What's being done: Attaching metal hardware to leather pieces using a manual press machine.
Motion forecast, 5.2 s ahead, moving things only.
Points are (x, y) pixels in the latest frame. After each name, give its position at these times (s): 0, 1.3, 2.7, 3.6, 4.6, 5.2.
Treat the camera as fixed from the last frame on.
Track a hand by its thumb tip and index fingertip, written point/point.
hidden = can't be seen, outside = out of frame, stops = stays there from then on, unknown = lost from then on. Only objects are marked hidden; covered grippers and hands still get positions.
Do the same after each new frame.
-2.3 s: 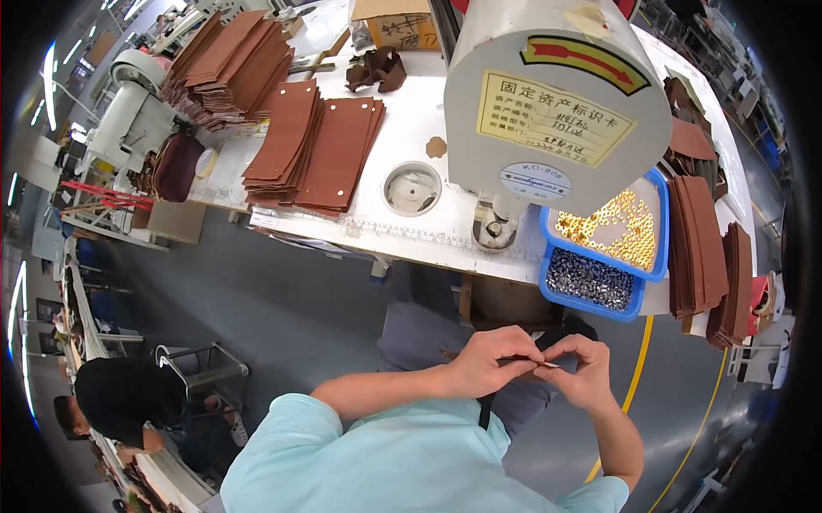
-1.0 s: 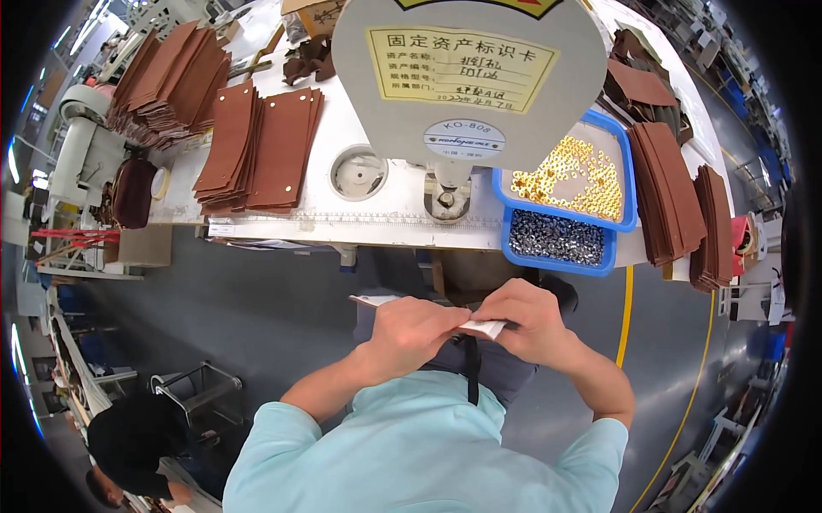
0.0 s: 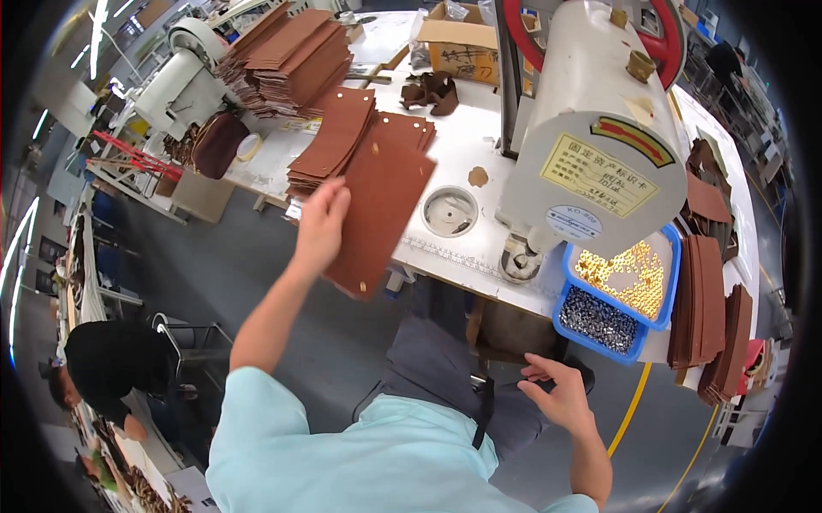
brown leather piece: (375, 215) (383, 161) (400, 172) (405, 291) (494, 364) (514, 398)
left hand: (344, 189)/(346, 179) (377, 231)/(371, 191) (408, 146)/(416, 123) (400, 271)/(406, 256) (495, 375)/(510, 360) (514, 398)/(516, 395)
right hand: (522, 389)/(530, 354) (703, 319)/(717, 313) (636, 283)/(640, 284) (530, 353)/(538, 345) (509, 374)/(515, 366) (602, 321)/(603, 315)

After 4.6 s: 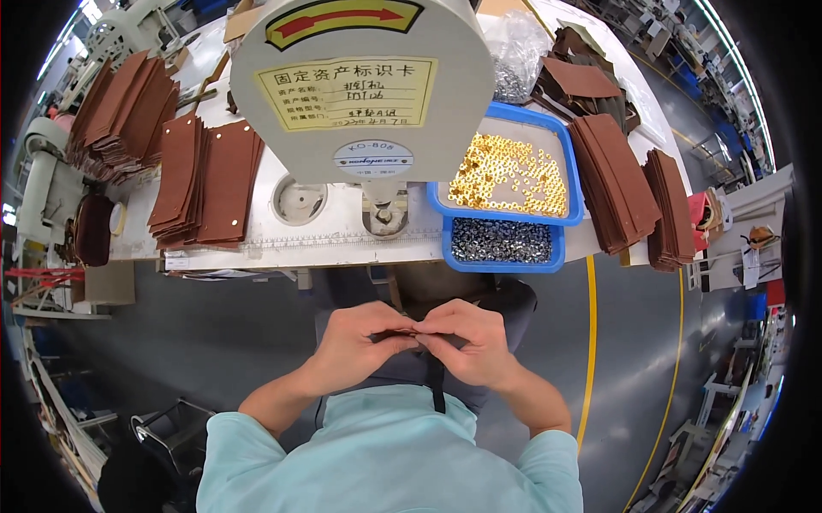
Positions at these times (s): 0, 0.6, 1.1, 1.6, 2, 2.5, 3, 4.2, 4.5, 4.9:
brown leather piece: (401, 335) (426, 366) (424, 343) (409, 354) (406, 364) (415, 362) (417, 358) (226, 279) (187, 175) (217, 167)
left hand: (409, 344)/(416, 323) (443, 357)/(442, 355) (421, 370)/(434, 363) (415, 377)/(421, 375) (423, 370)/(422, 368) (432, 363)/(426, 360) (434, 362)/(437, 349) (262, 273)/(266, 257) (181, 161)/(183, 155) (245, 214)/(231, 185)
right hand: (421, 338)/(422, 328) (507, 238)/(506, 232) (462, 321)/(456, 314) (441, 374)/(434, 368) (444, 369)/(439, 366) (447, 363)/(443, 352) (446, 359)/(446, 344) (411, 323)/(406, 296) (427, 353)/(417, 327) (528, 252)/(529, 241)

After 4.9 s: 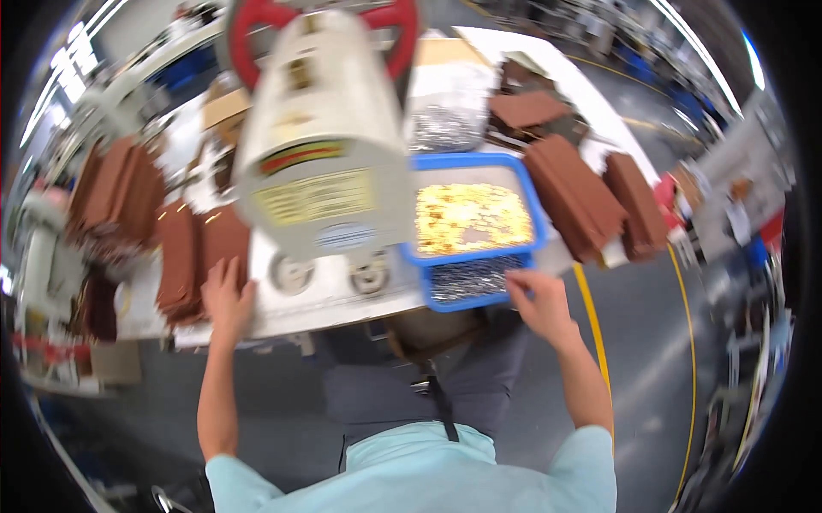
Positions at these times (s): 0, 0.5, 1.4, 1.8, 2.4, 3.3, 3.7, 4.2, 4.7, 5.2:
brown leather piece: (226, 244) (240, 263) stops
brown leather piece: (578, 190) (581, 198) (473, 336) (437, 373) (425, 372) (429, 369) (435, 377) (452, 383) (459, 379) (467, 366)
left hand: (252, 284)/(237, 258) (257, 280)/(239, 259) (463, 361)/(450, 303) (426, 349)/(431, 342) (411, 349)/(417, 343) (429, 342)/(439, 330) (430, 351)/(436, 336) (440, 357)/(444, 343) (455, 346)/(456, 334) (457, 343)/(458, 336)
right hand: (513, 286)/(512, 277) (589, 214)/(618, 188) (499, 381)/(493, 364) (500, 241)/(499, 232) (484, 232)/(483, 230) (446, 337)/(443, 331) (444, 348)/(441, 340) (470, 327)/(468, 316) (493, 281)/(494, 279) (492, 281)/(493, 280)

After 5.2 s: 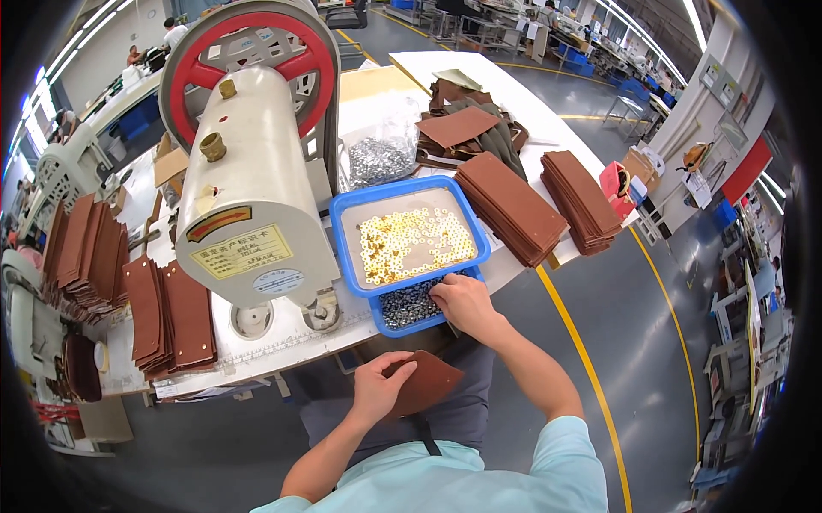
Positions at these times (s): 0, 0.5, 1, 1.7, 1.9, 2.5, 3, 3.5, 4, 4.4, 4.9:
brown leather piece: (421, 383) (409, 388) (395, 403) (399, 400) (398, 399) (417, 406) (404, 402) (403, 403) (383, 382) (379, 393) (378, 384)
left hand: (412, 364)/(412, 357) (414, 395)/(417, 386) (417, 413)/(417, 409) (409, 415)/(415, 412) (405, 411)/(410, 409) (408, 408)/(408, 401) (425, 414)/(417, 385) (424, 412)/(417, 387) (381, 398)/(384, 384) (381, 396)/(383, 381) (365, 376)/(367, 354)
right hand: (436, 298)/(437, 297) (433, 362)/(427, 357) (433, 408)/(425, 404) (420, 409)/(414, 409) (416, 405)/(412, 406) (419, 419)/(413, 403) (415, 408)/(415, 399) (415, 406)/(414, 396) (439, 251)/(440, 246) (441, 243)/(439, 238) (390, 363)/(385, 356)

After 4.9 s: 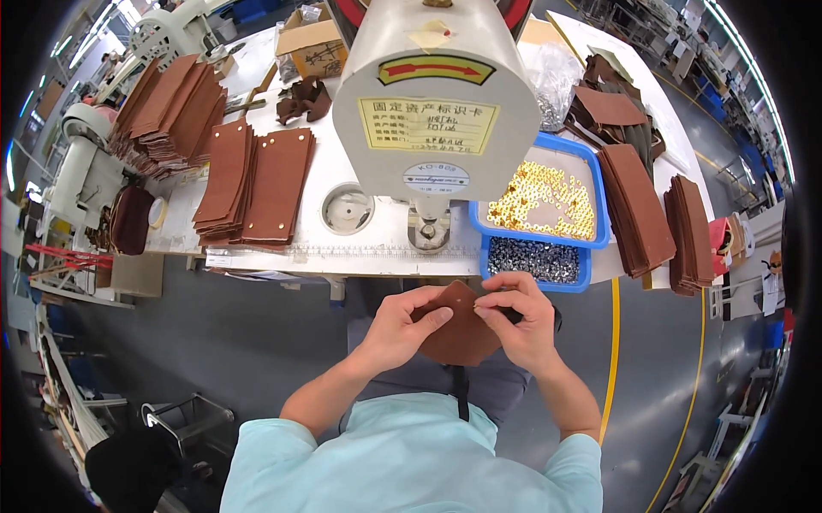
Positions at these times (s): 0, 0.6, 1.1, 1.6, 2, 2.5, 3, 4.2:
brown leather piece: (459, 327) (459, 321) (480, 318) (471, 316) (458, 314) (461, 333) (453, 337) (465, 363)
left hand: (449, 314)/(458, 291) (465, 320)/(476, 297) (486, 309)/(489, 300) (477, 308)/(481, 301) (462, 326)/(464, 322) (453, 363)/(460, 363) (454, 365)/(463, 364) (458, 368)/(464, 362)
right hand: (480, 311)/(479, 301) (481, 309)/(487, 304) (549, 256)/(547, 242) (545, 256)/(541, 251) (547, 261)/(547, 253) (485, 357)/(478, 350) (479, 362)/(472, 360) (470, 382)/(474, 361)

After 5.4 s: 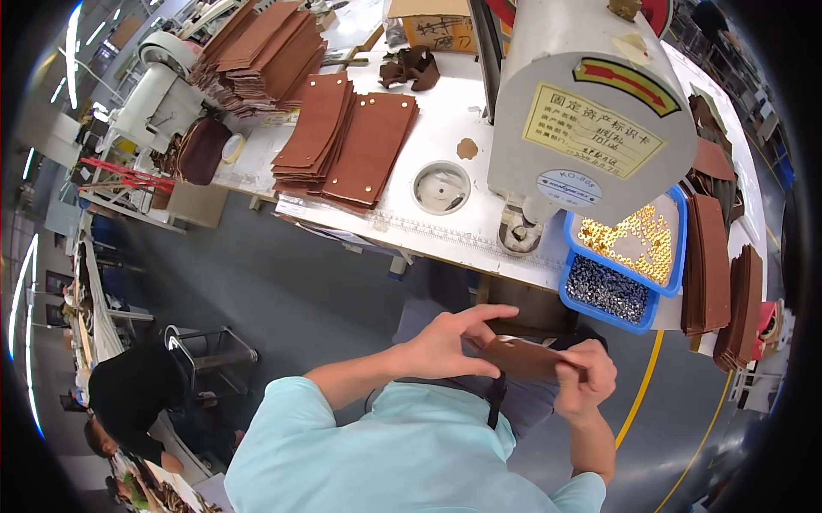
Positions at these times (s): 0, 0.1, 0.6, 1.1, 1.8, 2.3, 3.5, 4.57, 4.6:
brown leather piece: (524, 359) (521, 350) (358, 141) (376, 131) (371, 131) (374, 136) (395, 143) stops
pair of brown leather pieces: (712, 262) (712, 262) (712, 262) (712, 262) (708, 258) (706, 260) (608, 305) (618, 302) (614, 295)
left hand: (496, 370)/(511, 321) (475, 361)/(487, 328) (339, 121)/(344, 105) (388, 165)/(379, 133) (380, 148)/(373, 149) (391, 179)/(379, 175) (579, 292)/(594, 301) (614, 326)/(625, 285) (611, 323)/(619, 281)
right hand: (545, 362)/(554, 358) (545, 359)/(562, 341) (579, 323)/(583, 304) (669, 259)/(674, 244) (708, 278)/(727, 265) (708, 281)/(729, 271) (612, 341)/(629, 307) (604, 359)/(598, 353) (599, 361)/(592, 354)

